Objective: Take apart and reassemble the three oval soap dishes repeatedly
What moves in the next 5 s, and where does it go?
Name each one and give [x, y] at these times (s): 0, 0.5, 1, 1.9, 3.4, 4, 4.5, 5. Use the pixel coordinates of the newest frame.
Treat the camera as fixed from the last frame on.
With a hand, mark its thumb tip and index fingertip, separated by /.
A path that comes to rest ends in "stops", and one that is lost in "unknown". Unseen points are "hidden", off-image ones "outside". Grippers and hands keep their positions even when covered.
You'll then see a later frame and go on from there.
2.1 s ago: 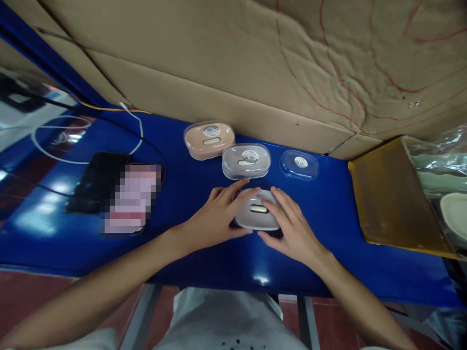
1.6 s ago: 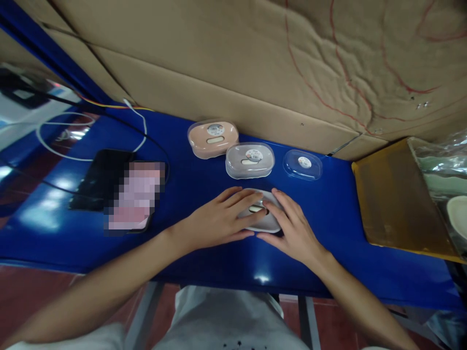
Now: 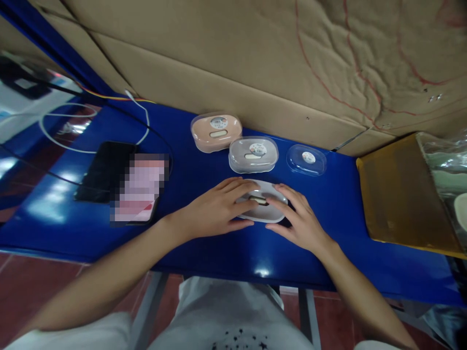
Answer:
clear oval lid with sticker: [306, 159] [306, 159] [306, 159] [306, 159] [267, 201] [264, 201] stops
left hand: [252, 220]/[259, 206] [252, 220]/[261, 206] [249, 219]/[261, 207] [250, 219]/[250, 210] [248, 216]/[265, 187] [248, 218]/[264, 191] stops
right hand: [267, 225]/[266, 198] [268, 224]/[262, 200] [268, 223]/[259, 202] [287, 205]/[288, 178] [276, 223]/[273, 197] [268, 225]/[270, 195] stops

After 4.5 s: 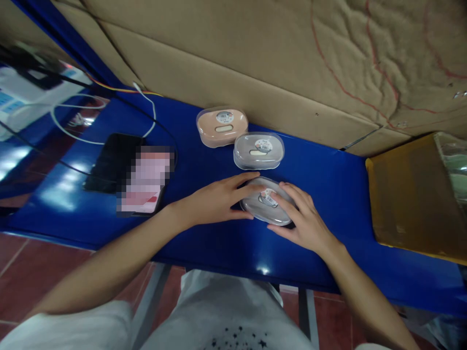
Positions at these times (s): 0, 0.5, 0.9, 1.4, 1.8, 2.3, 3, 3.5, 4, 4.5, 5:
grey slotted soap tray: [263, 204] [264, 202] [266, 201] [266, 201] [264, 202] [266, 205] [291, 192] [301, 192] [295, 205] [298, 214] [298, 214]
grey slotted soap tray: [259, 153] [259, 153] [259, 153] [259, 153] [259, 153] [259, 153] [259, 153] [266, 155] [256, 175] [246, 195] [247, 194]
clear oval lid with sticker: [266, 199] [267, 197] [269, 197] [270, 196] [267, 197] [268, 200] [293, 188] [304, 188] [299, 198] [314, 168] [319, 166]
clear oval lid with sticker: [261, 148] [261, 148] [261, 148] [261, 148] [261, 148] [261, 148] [261, 148] [266, 147] [256, 170] [257, 177] [276, 146]
cream oval soap dish base: [261, 198] [261, 196] [263, 197] [264, 196] [261, 197] [261, 201] [288, 191] [304, 194] [296, 207] [311, 231] [311, 231]
left hand: [250, 215]/[265, 189] [252, 212]/[265, 188] [252, 210]/[265, 187] [251, 209]/[266, 185] [252, 213]/[266, 187] [253, 219]/[266, 193] [252, 203]/[267, 189] [257, 178]/[270, 155] [254, 190]/[257, 165] [257, 196]/[259, 169] [274, 161]/[278, 136]
right hand: [271, 225]/[271, 193] [271, 223]/[272, 191] [271, 222]/[276, 189] [270, 220]/[276, 188] [271, 225]/[275, 191] [271, 227]/[283, 181] [297, 212]/[305, 177] [309, 209]/[315, 178] [310, 219]/[309, 189] [317, 186]/[321, 167] [313, 205]/[309, 201]

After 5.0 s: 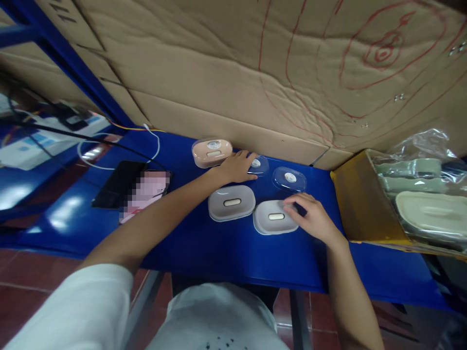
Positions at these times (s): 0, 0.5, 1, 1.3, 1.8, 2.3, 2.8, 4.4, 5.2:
grey slotted soap tray: [275, 218] [271, 217] [269, 217] [272, 221] [284, 203] [281, 198] [276, 196] [281, 199] [295, 201]
grey slotted soap tray: [232, 203] [238, 202] [235, 199] [236, 211] [242, 187] [245, 189] [249, 193] stops
peach slotted soap tray: [212, 154] [212, 154] [212, 154] [212, 154] [212, 154] [212, 154] [212, 154] [212, 154] [207, 181]
left hand: [255, 177]/[257, 158] [234, 219]/[235, 202] [230, 215]/[232, 200] [233, 229]/[233, 212] [237, 204]/[237, 186] [241, 205]/[243, 189] [221, 213]/[228, 201] [220, 161]/[227, 141] [207, 194]/[210, 183]
right hand: [285, 208]/[283, 206] [271, 235]/[269, 215] [278, 231]/[269, 216] [278, 239]/[270, 222] [286, 219]/[284, 199] [281, 212]/[280, 193] [272, 210]/[270, 196] [275, 208]/[272, 199] [266, 219]/[260, 209]

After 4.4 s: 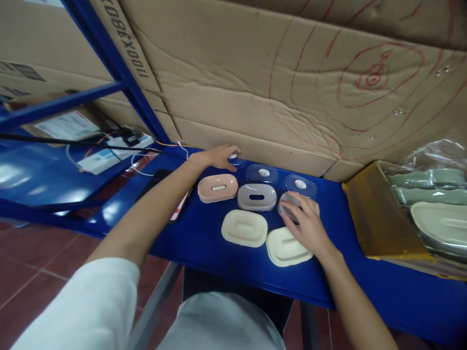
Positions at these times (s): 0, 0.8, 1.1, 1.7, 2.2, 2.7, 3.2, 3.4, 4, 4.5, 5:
grey slotted soap tray: [289, 204] [303, 208] stops
peach slotted soap tray: [218, 189] [223, 187] [219, 192] [228, 176] [225, 176] [222, 179] [223, 185] stops
cream oval soap dish base: [244, 228] [244, 228] [244, 228] [244, 228] [244, 228] [244, 228] [245, 234] [253, 226] [254, 222] [255, 222] [257, 225]
cream oval soap dish base: [218, 188] [218, 188] [218, 188] [218, 188] [218, 188] [211, 209] [210, 214] [210, 214] [212, 217] [219, 215] [221, 212]
left hand: [235, 171]/[242, 154] [222, 199]/[226, 189] [217, 199]/[219, 194] [225, 187]/[228, 178] [224, 187]/[230, 179] [217, 194]/[225, 186] [216, 200]/[226, 193] [220, 199]/[224, 193] [230, 200]/[237, 189] [216, 208]/[230, 195] [224, 212]/[232, 195]
right hand: [284, 214]/[280, 205] [275, 223]/[269, 213] [277, 219]/[272, 210] [277, 220]/[272, 211] [273, 225]/[267, 217] [271, 229]/[266, 218] [256, 250]/[251, 245] [263, 242]/[257, 236] [262, 239]/[258, 227] [269, 228]/[265, 216] [267, 223]/[265, 206]

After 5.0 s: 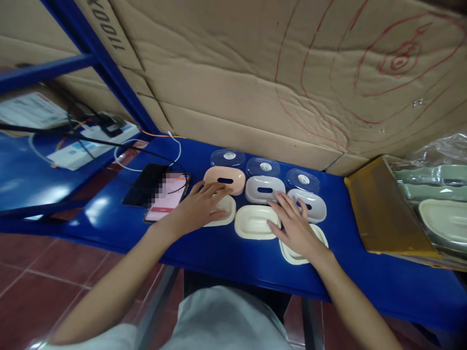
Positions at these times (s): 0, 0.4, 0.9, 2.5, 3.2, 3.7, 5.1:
peach slotted soap tray: [225, 181] [225, 181] [228, 183] [226, 188] [230, 187] [226, 186] [207, 218]
cream oval soap dish base: [221, 211] [222, 215] [212, 219] [215, 216] stops
left hand: [224, 210]/[231, 192] [230, 207]/[234, 191] [228, 206]/[238, 192] [238, 176]/[240, 168] [231, 200]/[238, 181] [229, 196]/[236, 179] [218, 185]/[224, 179]
right hand: [270, 221]/[267, 203] [268, 225]/[263, 205] [270, 225]/[264, 208] [293, 206]/[285, 200] [283, 221]/[276, 216] [267, 235]/[257, 228] [219, 236]/[210, 208]

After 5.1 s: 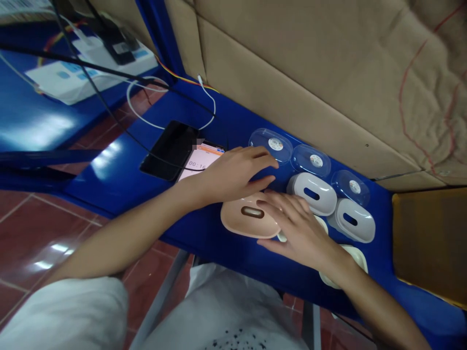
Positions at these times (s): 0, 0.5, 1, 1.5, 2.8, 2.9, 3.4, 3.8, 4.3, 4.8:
peach slotted soap tray: [250, 215] [258, 203] [265, 196] [270, 176] [270, 183] [271, 183] [270, 181] [267, 181] [260, 148] [266, 154]
clear oval lid with sticker: [271, 146] [271, 146] [271, 144] [283, 171] [275, 179] [275, 179] [274, 177] [273, 178] [264, 144] [269, 149]
cream oval soap dish base: [318, 226] [318, 226] [318, 226] [318, 226] [318, 226] [318, 226] [318, 226] [318, 226] [318, 226] [311, 235]
cream oval soap dish base: [252, 211] [252, 211] [261, 193] [267, 175] [268, 181] [268, 181] [267, 180] [267, 181] [267, 168] [267, 155]
left hand: [272, 177]/[277, 170] [263, 163]/[267, 154] [247, 209]/[272, 186] [253, 189]/[278, 149] [255, 199]/[282, 159] [256, 199]/[280, 159] [256, 196]/[277, 159] [255, 194]/[274, 153] [271, 191]/[294, 170] [286, 252]/[312, 229]
right hand: [260, 237]/[255, 204] [272, 222]/[269, 181] [272, 162]/[273, 132] [282, 194]/[285, 158] [274, 202]/[277, 165] [274, 202]/[277, 164] [274, 201]/[278, 162] [270, 201]/[280, 163] [269, 171]/[274, 135] [315, 213]/[319, 185]

